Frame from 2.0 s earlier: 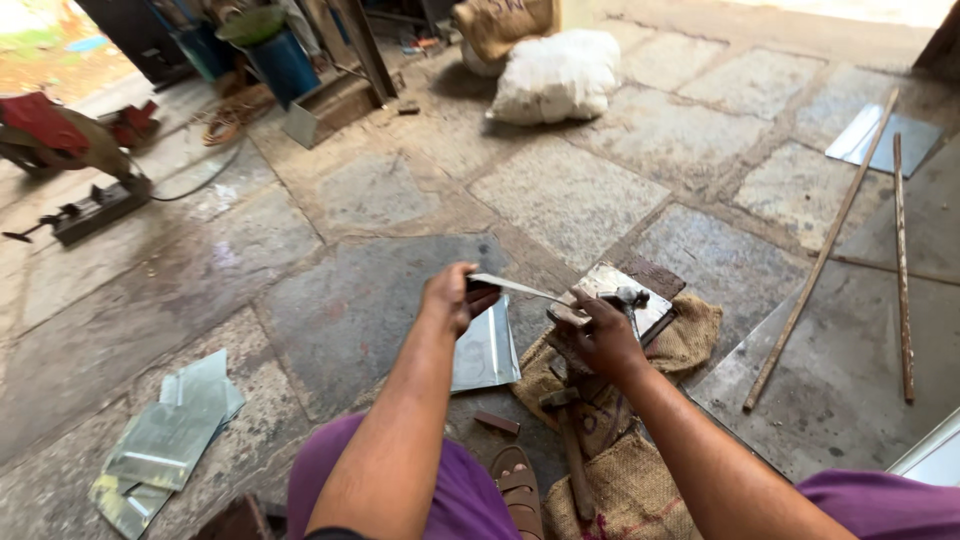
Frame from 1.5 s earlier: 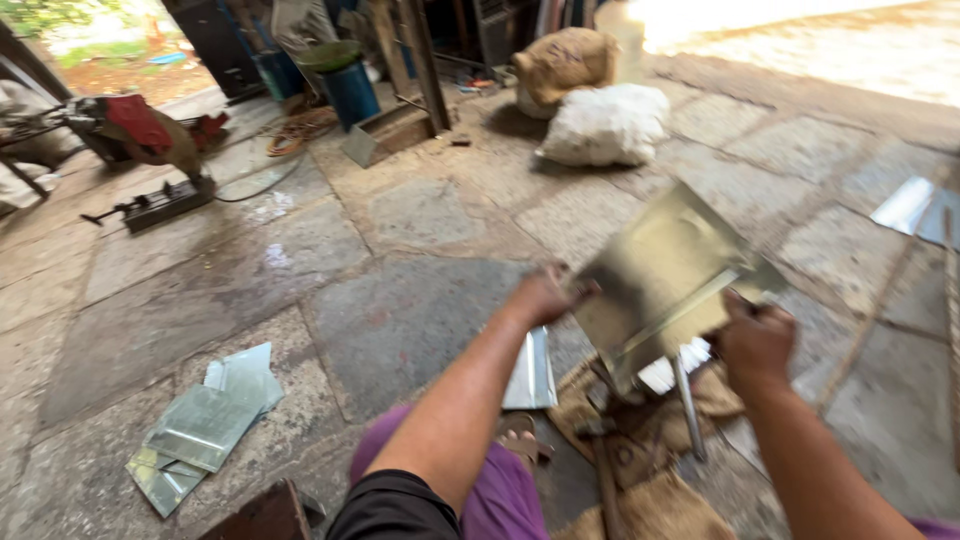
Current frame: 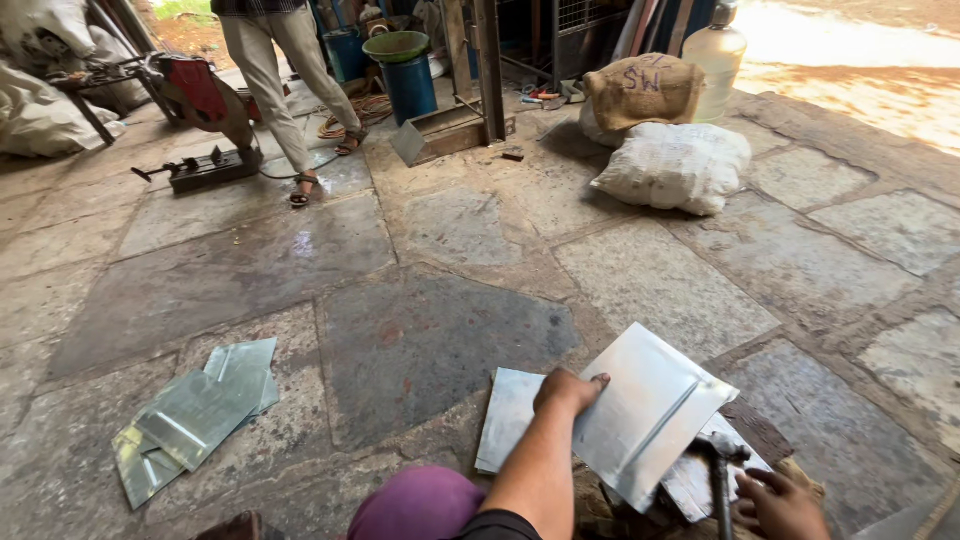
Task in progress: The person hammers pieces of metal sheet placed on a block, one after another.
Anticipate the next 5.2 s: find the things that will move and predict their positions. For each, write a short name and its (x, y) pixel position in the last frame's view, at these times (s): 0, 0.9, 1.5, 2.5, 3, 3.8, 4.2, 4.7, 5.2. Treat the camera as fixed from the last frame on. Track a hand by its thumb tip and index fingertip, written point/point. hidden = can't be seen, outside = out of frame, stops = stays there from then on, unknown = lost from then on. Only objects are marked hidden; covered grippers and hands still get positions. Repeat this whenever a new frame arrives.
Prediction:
ribbed galvanized metal sheet: (648, 413) (618, 423) (629, 413) (666, 394) (667, 396) (663, 399) (670, 410) (667, 413) (669, 420)
ball-peen hammer: (722, 480) (749, 481) (781, 470) (879, 414) (816, 401) (894, 474) (831, 383) (770, 422) (763, 451)
left hand: (610, 380)/(574, 387) (589, 399)/(564, 403) (613, 414)/(577, 409) (646, 391)/(612, 389) (644, 391)/(608, 389) (642, 395)/(606, 393) (644, 403)/(609, 398) (642, 406)/(608, 400) (645, 407)/(607, 391)
right hand: (736, 468)/(738, 471) (715, 470)/(729, 464) outside (874, 504)/(838, 491) (833, 491)/(823, 509) (832, 515)/(811, 499) (837, 473)/(831, 499) (788, 503)/(788, 516) (773, 517)/(780, 535)

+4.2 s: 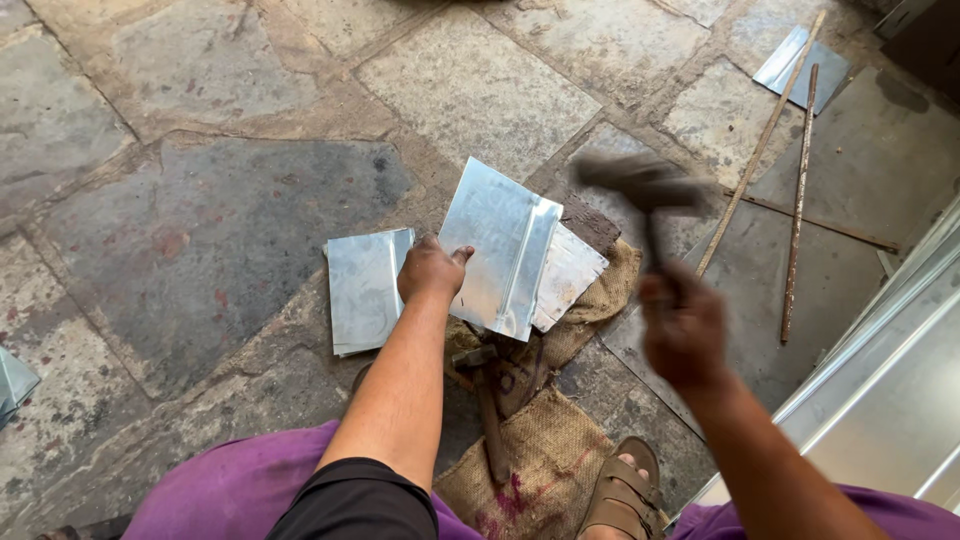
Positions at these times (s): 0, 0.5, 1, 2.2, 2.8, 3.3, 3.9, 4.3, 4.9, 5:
ribbed galvanized metal sheet: (498, 247) (496, 250) (499, 257) (490, 271) (487, 277) (490, 288) (493, 290) stops
ball-peen hammer: (650, 222) (587, 262) (580, 288) (575, 293) (581, 288) (811, 286) (851, 226) (643, 219) (628, 236) (693, 188)
left hand: (472, 248)/(437, 252) (471, 252)/(437, 254) (474, 252)/(434, 245) (466, 264)/(426, 267) (464, 269)/(420, 271) (473, 288)/(423, 275) (473, 304)/(439, 246) stops
right hand: (644, 279)/(638, 299) (604, 306)/(605, 314) (593, 319)/(599, 329) (589, 324)/(598, 322) (601, 332)/(608, 336) (714, 276)/(712, 274) (711, 254)/(703, 267) (648, 287)/(652, 285) (636, 289)/(640, 281) (681, 251)/(684, 251)

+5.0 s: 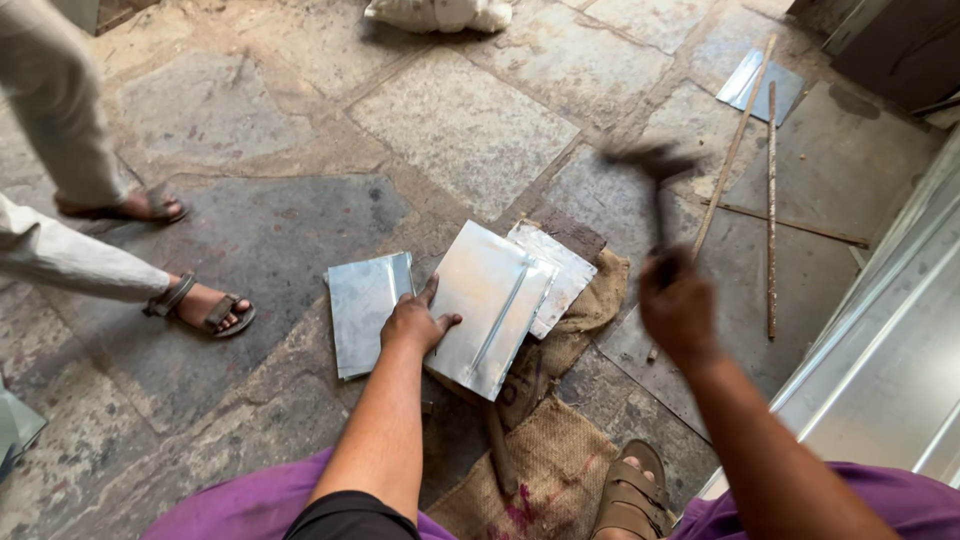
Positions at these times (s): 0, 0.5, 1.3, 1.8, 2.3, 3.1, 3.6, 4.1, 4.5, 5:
ball-peen hammer: (658, 202) (599, 250) (625, 195) (584, 267) (598, 270) (602, 217) (587, 279) (609, 267) (749, 166) (644, 197)
right hand: (653, 262)/(657, 261) (614, 306)/(613, 306) (620, 266)/(626, 266) (587, 288)/(585, 298) (581, 295)/(587, 290) (611, 266)/(611, 275) (595, 303)/(598, 315) (606, 291)/(610, 294) (677, 223)/(669, 245) (637, 248)/(639, 255)

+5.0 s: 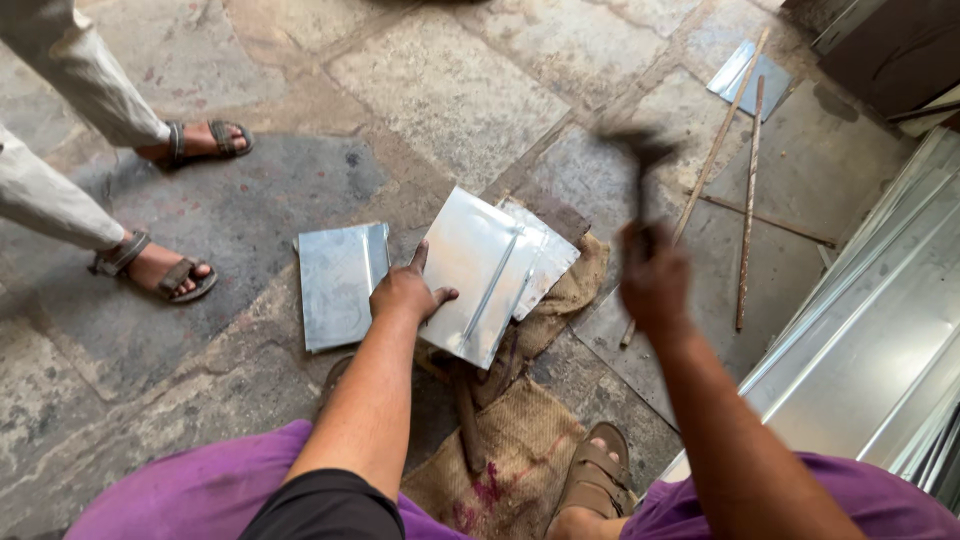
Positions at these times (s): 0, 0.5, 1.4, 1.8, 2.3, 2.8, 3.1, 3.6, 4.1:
ball-peen hammer: (641, 183) (571, 251) (724, 187) (594, 211) (568, 262) (559, 276) (658, 175) (591, 217) (559, 271)
right hand: (629, 235)/(630, 243) (581, 289)/(583, 291) (667, 248)/(644, 249) (602, 258)/(598, 275) (573, 290)/(579, 301) (572, 293)/(575, 292) (635, 240)/(628, 254) (599, 269)/(596, 278) (569, 303)/(572, 310)

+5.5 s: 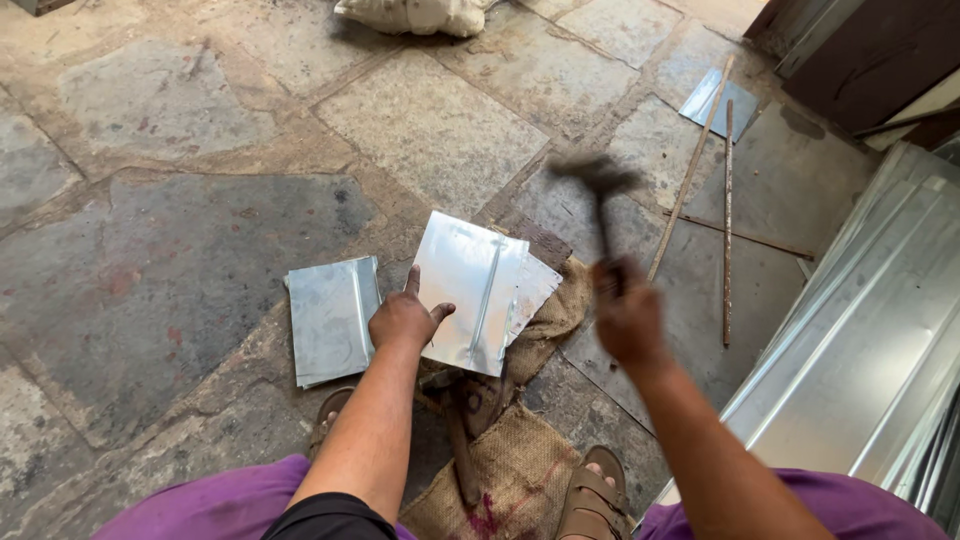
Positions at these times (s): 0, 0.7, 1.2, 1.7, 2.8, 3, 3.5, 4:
ball-peen hammer: (602, 213) (656, 188) (591, 231) (543, 284) (617, 264) (542, 284) (540, 303) (540, 312)
right hand: (597, 275)/(596, 285) (626, 265)/(625, 279) (588, 288)/(587, 297) (562, 329)/(566, 329) (585, 288)/(585, 293) (553, 315)/(552, 327) (557, 321)/(561, 321) (548, 339)/(561, 345)

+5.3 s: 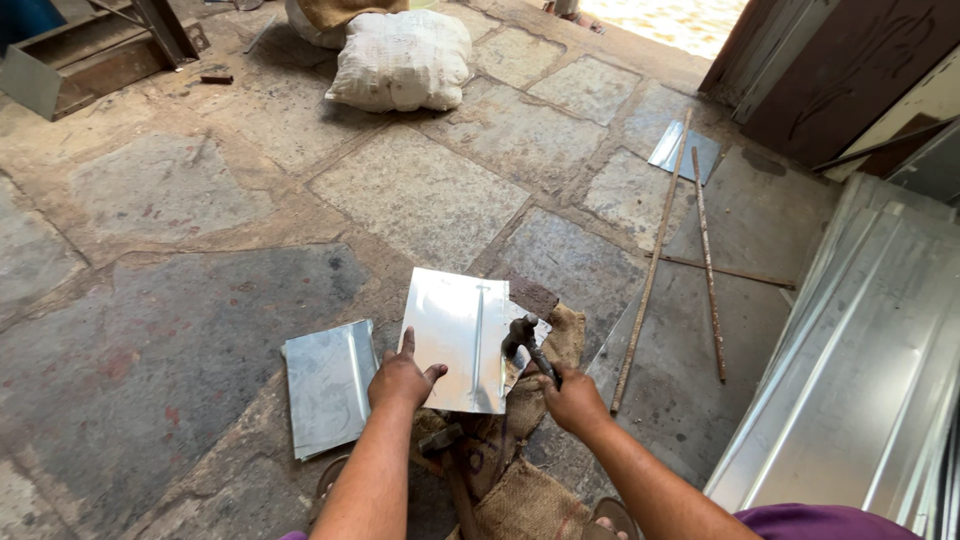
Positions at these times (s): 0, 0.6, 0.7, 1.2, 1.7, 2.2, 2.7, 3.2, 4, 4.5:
ball-peen hammer: (534, 353) (531, 350) (532, 348) (527, 337) (546, 333) (576, 300) (599, 257) (563, 261) (537, 335) (565, 256)
left hand: (448, 368)/(405, 327) (449, 359)/(407, 319) (447, 357)/(405, 317) (440, 363)/(383, 330) (440, 363)/(386, 331) (440, 360)/(385, 329) (438, 358)/(385, 329) (438, 356)/(385, 329) (435, 354)/(383, 326) (435, 348)/(381, 324)
right hand: (540, 382)/(552, 369) (537, 377)/(553, 365) (536, 375)/(552, 363) (545, 369)/(550, 358) (551, 355)/(546, 336) (564, 340)/(564, 316) (584, 315)/(586, 284) (563, 320)/(565, 297) (539, 361)/(534, 342) (562, 315)/(561, 284)

